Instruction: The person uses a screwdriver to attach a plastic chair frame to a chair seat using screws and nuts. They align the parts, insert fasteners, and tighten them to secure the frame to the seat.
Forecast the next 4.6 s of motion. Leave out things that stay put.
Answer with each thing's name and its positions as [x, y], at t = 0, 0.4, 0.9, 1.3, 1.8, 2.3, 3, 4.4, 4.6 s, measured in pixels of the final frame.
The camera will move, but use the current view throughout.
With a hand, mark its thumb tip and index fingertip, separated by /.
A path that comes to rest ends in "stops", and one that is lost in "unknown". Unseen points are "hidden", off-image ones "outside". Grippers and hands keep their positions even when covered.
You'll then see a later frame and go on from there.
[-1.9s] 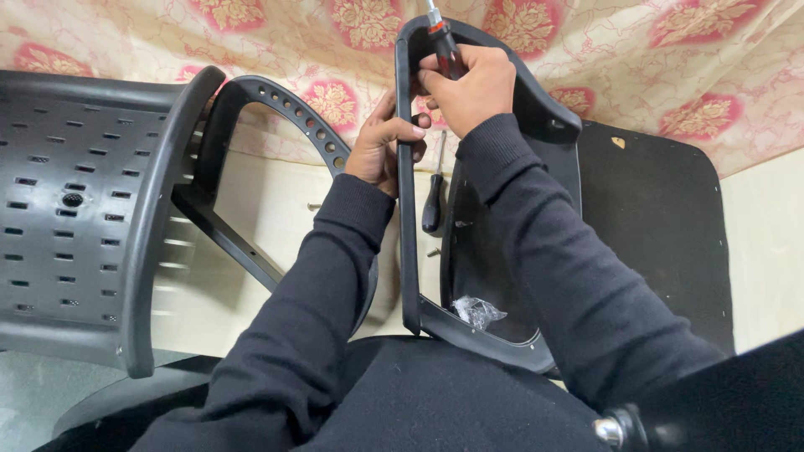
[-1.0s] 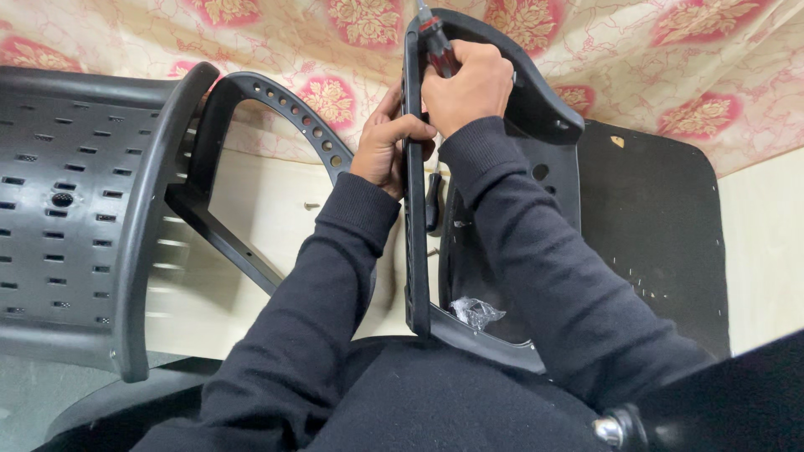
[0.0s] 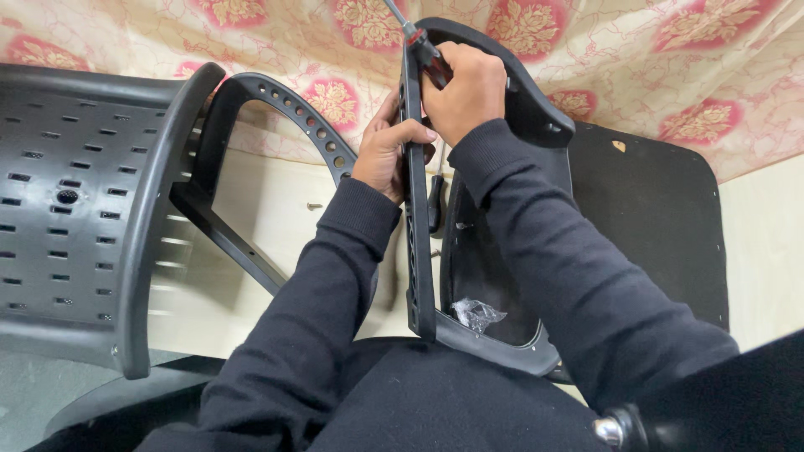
black plastic armrest frame: [417, 211] [417, 210] [417, 213] [416, 214] [402, 213] stops
red and black screwdriver: [418, 43] [416, 44] [409, 63] [413, 63] [469, 76] [472, 84] [467, 80] [447, 46] [439, 43]
left hand: [427, 135]/[420, 79] [425, 133]/[420, 81] [425, 135]/[420, 82] [426, 137]/[421, 83] [403, 139]/[403, 95] [396, 112]/[397, 104] [398, 116]/[400, 100] [397, 117]/[399, 104] [397, 119]/[397, 106]
right hand: [424, 67]/[436, 62] [426, 71]/[434, 60] [426, 89]/[434, 81] [426, 90]/[439, 85] [475, 120]/[483, 88] [481, 91]/[491, 65] [474, 88]/[482, 62] [465, 51]/[475, 17] [434, 27]/[480, 16]

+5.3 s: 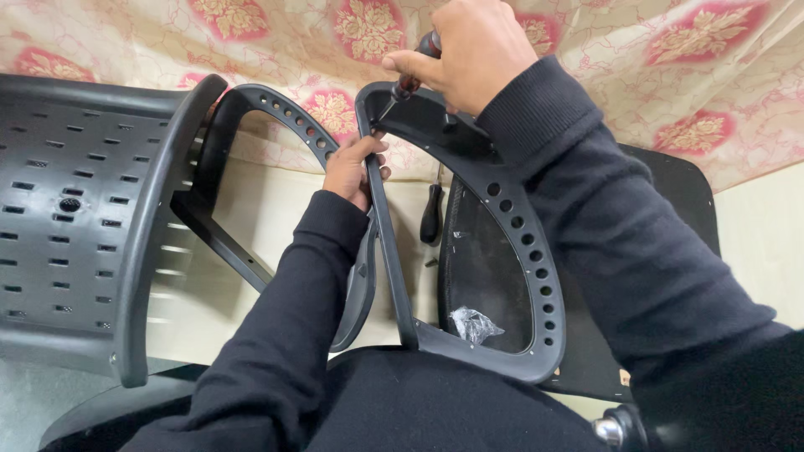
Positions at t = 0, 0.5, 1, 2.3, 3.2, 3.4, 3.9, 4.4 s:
black plastic armrest frame: [386, 232] [375, 249] [375, 253] [373, 258] [372, 267] [371, 268] [369, 273] [365, 279]
red and black screwdriver: [406, 85] [371, 117] [351, 130] [329, 133] hidden hidden hidden [323, 156]
left hand: [383, 146]/[379, 136] [366, 175]/[358, 164] [359, 187]/[354, 176] [349, 188]/[350, 180] [347, 194]/[346, 188] [350, 201]/[345, 190] [353, 192]/[346, 193] [346, 198]/[342, 196]
right hand: [399, 64]/[447, 73] [367, 114]/[378, 94] [354, 133]/[353, 110] [323, 134]/[340, 114] [299, 152]/[306, 129] [303, 151]/[308, 127] [326, 148]/[324, 139] [321, 139]/[314, 126]

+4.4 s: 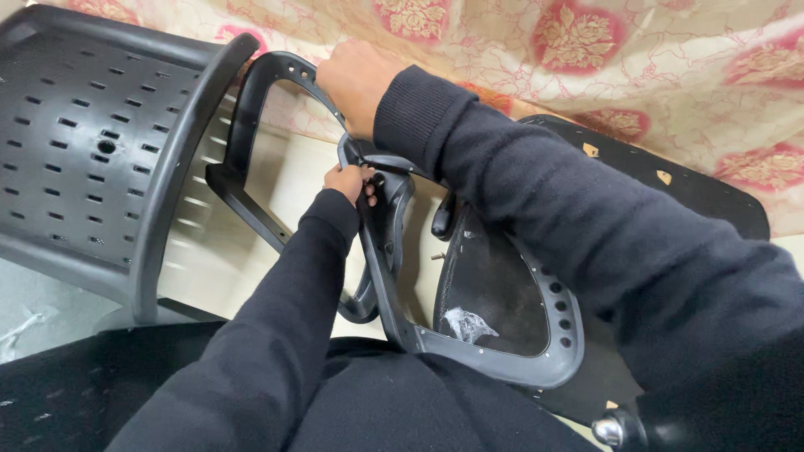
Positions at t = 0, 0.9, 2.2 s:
black plastic armrest frame: [374, 255] [362, 249] [329, 221]
red and black screwdriver: [347, 126] [342, 128] [315, 168]
left hand: [369, 171]/[365, 169] [362, 172]/[352, 173] [311, 159]/[322, 181]
right hand: [347, 107]/[341, 93] [348, 119]/[341, 108] [306, 172]/[325, 162]

